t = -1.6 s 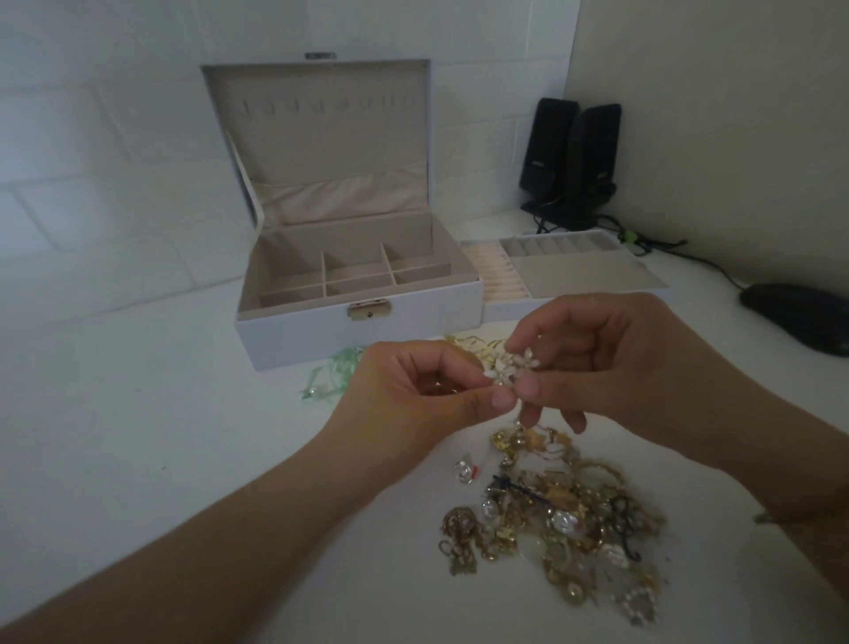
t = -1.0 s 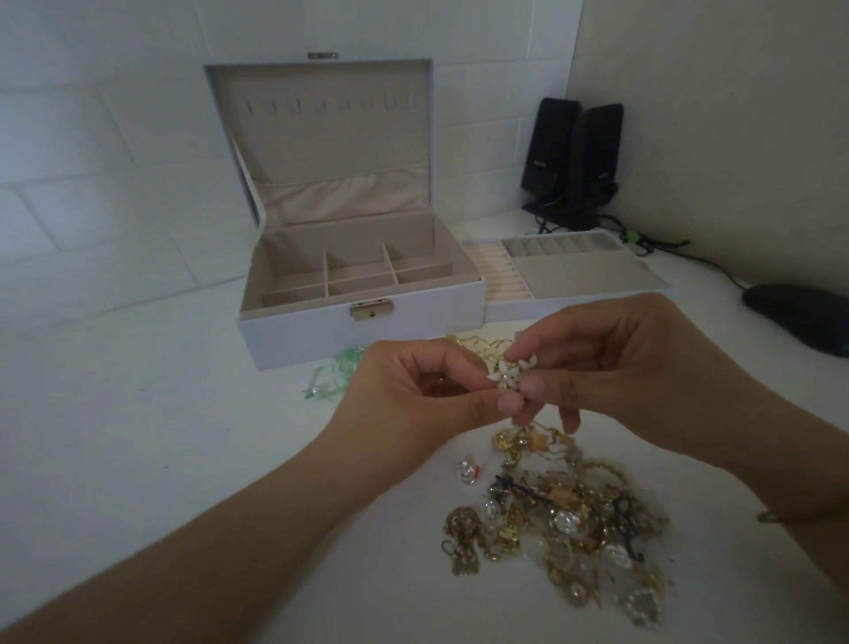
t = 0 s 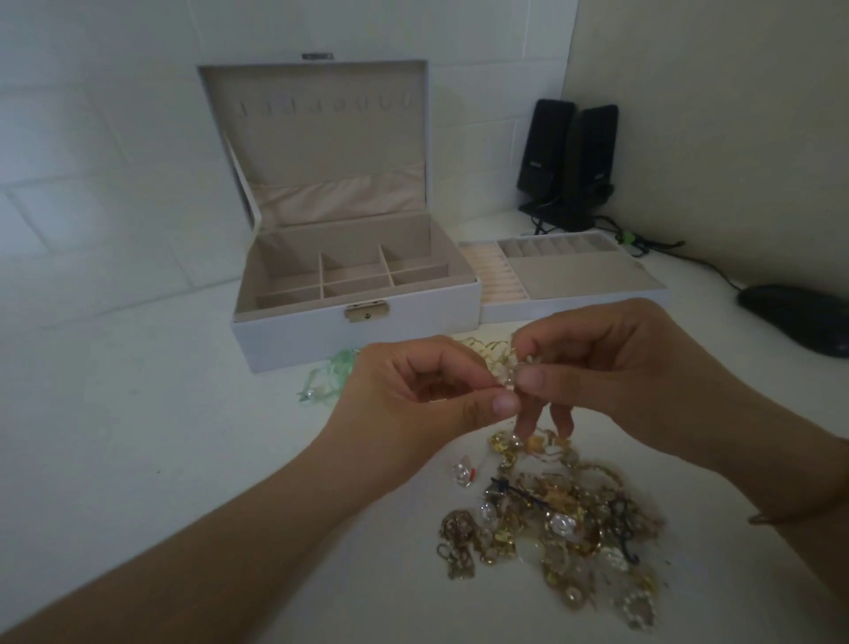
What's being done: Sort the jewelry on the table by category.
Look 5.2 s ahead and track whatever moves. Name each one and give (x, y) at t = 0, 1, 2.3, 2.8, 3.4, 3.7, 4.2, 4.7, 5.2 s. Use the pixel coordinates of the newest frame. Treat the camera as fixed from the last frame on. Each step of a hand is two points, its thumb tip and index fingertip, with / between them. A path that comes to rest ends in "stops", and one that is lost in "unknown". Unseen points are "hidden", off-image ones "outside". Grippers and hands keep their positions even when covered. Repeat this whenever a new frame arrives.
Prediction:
white flower dangle earring: (511, 374) (579, 331) (577, 334) (547, 346) (509, 358) (502, 358) (472, 347) (497, 385) (580, 332)
white flower dangle earring: (525, 364) (591, 334) (590, 336) (558, 324) (511, 346) (511, 355) (487, 351) (508, 387) (607, 282)
left hand: (516, 405)/(497, 394) (490, 365)/(498, 376) (485, 368)/(494, 379) (527, 385)/(525, 357) (551, 406)/(539, 348) (540, 411)/(525, 369) (518, 386)/(484, 351) (540, 428)/(510, 386) (472, 355)/(500, 362)
right hand: (524, 374)/(504, 367) (578, 337)/(583, 332) (593, 344)/(589, 343) (548, 310)/(555, 319) (513, 348)/(513, 340) (514, 343)/(513, 344) (528, 357)/(495, 342) (522, 383)/(499, 369) (623, 265)/(606, 271)

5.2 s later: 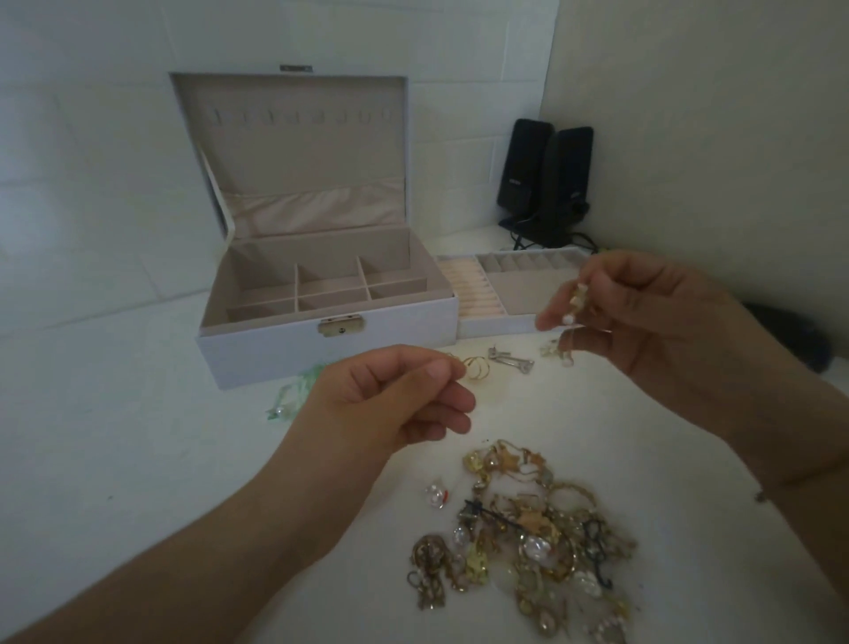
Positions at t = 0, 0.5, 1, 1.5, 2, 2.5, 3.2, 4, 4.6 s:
white flower dangle earring: (578, 301) (571, 343) (566, 351) stops
crystal stud earring with red post: (436, 494) (436, 494) (436, 494) (439, 489) (442, 484) (451, 461) (456, 442) (451, 428) (464, 417)
crystal stud earring with red post: (536, 546) (536, 546) (536, 546) (536, 546) (536, 546) (535, 550) (536, 546) (632, 338) (631, 341)
left hand: (444, 373)/(473, 381) (450, 387)/(476, 394) (443, 424)/(474, 430) (452, 519)/(458, 504) (451, 485)/(449, 480) (445, 463)/(453, 458) (457, 452)/(472, 436) (462, 444)/(471, 419) (474, 437)/(474, 408)
right hand: (594, 284)/(578, 290) (575, 324)/(573, 334) (556, 322)/(557, 331) (525, 413)/(506, 409) (598, 556)/(555, 539) (542, 568)/(522, 544) (542, 544)/(531, 536) (640, 349)/(624, 334) (479, 411)/(465, 388)

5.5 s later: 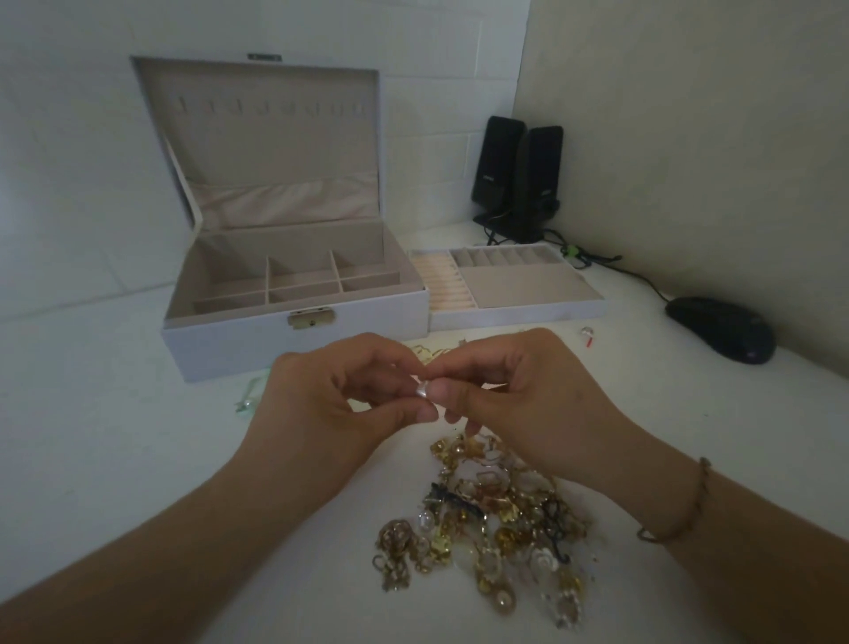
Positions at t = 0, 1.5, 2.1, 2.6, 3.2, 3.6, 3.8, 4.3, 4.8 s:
crystal stud earring with red post: (423, 389) (560, 332) stops
gold-rimmed pearl earring: (458, 449) (458, 449) (469, 425) (479, 404) (499, 415) (534, 394) (554, 383) (606, 352) (656, 283)
gold-rimmed pearl earring: (503, 599) (503, 599) (503, 599) (503, 599) (503, 599) (500, 599) (531, 534) (610, 366) (640, 336)
black cat earring: (455, 501) (455, 501) (455, 501) (455, 501) (437, 493) (430, 473) (433, 474) (446, 494) (445, 493)
left hand: (440, 412)/(427, 375) (409, 392)/(418, 387) (438, 457)/(448, 428) (428, 472)/(442, 449) (419, 489)/(443, 477) (408, 451)/(431, 449) (410, 454)/(434, 451) (426, 475)/(452, 470) (430, 478)/(452, 474)
right hand: (428, 384)/(418, 375) (569, 335)/(573, 312) (470, 434)/(449, 423) (477, 410)/(467, 407) (486, 432)/(486, 424) (496, 640)/(454, 565) unknown

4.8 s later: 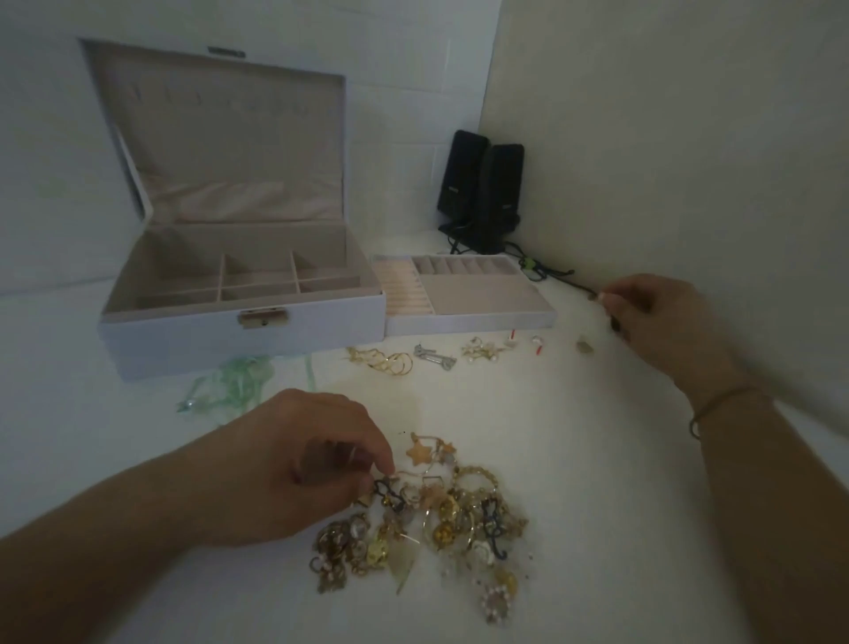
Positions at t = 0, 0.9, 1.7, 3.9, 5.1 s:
gold-rimmed pearl earring: (601, 297) (571, 341) hidden (538, 352) (538, 352)
gold-rimmed pearl earring: (585, 347) hidden hidden (552, 351) (552, 351)
pearl circle earring: (495, 603) (495, 603) (495, 603) (352, 393) (166, 457)
left hand: (373, 479)/(395, 475) (373, 481)/(395, 477) (368, 429)/(386, 426) (350, 396)/(358, 381) (180, 463)/(192, 453)
right hand: (604, 293)/(599, 298) (564, 342)/(567, 335) (548, 327)/(541, 325) (453, 588)/(441, 549) (390, 394)/(386, 389)

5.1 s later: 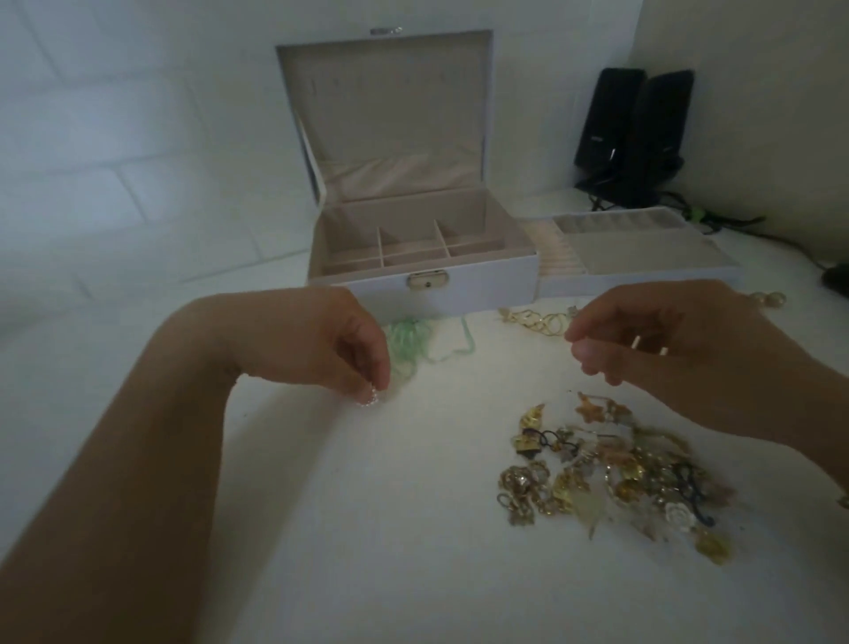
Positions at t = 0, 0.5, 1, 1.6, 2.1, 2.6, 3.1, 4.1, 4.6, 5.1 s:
pearl circle earring: (371, 396) (379, 417) (379, 417) (379, 417) (379, 417) (379, 417) (379, 417) hidden hidden hidden
small gold charm earring: (532, 418) (532, 418) (541, 417) (518, 348) (519, 367) (538, 375) (444, 363) hidden hidden hidden
small gold charm earring: (564, 487) (564, 487) (564, 487) (573, 481) (581, 475) (552, 369) (447, 368) hidden hidden hidden
black cat earring: (556, 440) (556, 440) (556, 440) (556, 440) (556, 440) (556, 440) (556, 440) (556, 440) (549, 493) (560, 458)
black cat earring: (688, 489) (688, 489) (688, 489) (688, 489) (688, 489) (688, 489) (688, 489) (688, 489) (688, 489) (699, 502)
left hand: (380, 402)/(389, 395) (399, 399)/(410, 390) (530, 384)/(531, 373) (518, 346)/(534, 330) (526, 353)/(537, 348) (543, 366)/(560, 352) (450, 377)/(472, 379) (556, 364)/(562, 342) (553, 514)/(579, 483) (560, 453)/(568, 448)
right hand: (572, 349)/(568, 343) (568, 379)/(553, 372) (537, 404)/(535, 405) (550, 519)/(570, 492) (562, 454)/(564, 465) (545, 350)/(547, 368) (538, 431)/(520, 416) (566, 371)/(556, 386) (613, 411)/(586, 400) (672, 458)/(631, 459)

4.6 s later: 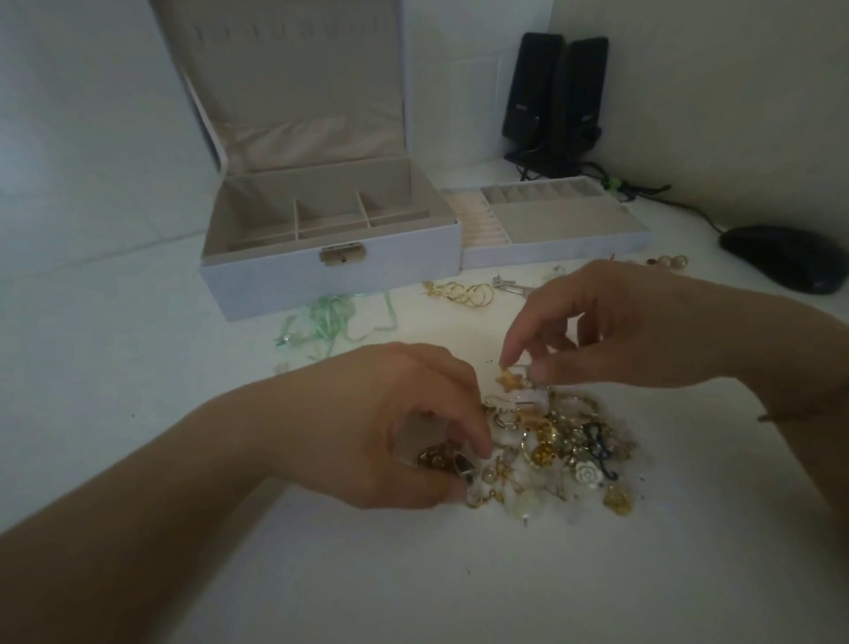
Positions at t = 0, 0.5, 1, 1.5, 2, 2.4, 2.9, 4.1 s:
black cat earring: (463, 466) (475, 429) (470, 425) stops
black cat earring: (597, 449) (605, 460) (612, 471) (624, 443) stops
gold beaded hoop earring: hidden hidden hidden hidden hidden (604, 421) (633, 420) (624, 405)
left hand: (467, 487)/(493, 452) (473, 424)/(482, 418) (466, 378)/(471, 377) (462, 376)/(467, 374) (459, 384)/(473, 378) (453, 374)/(472, 388) (455, 381)/(475, 389) (457, 386)/(476, 391)
right hand: (523, 377)/(498, 368) (580, 419)/(542, 423) (626, 457)/(584, 420) (601, 401)/(574, 385) (543, 445)/(521, 427) (574, 387)/(562, 397) (587, 391)/(564, 384) (609, 380)/(582, 367)

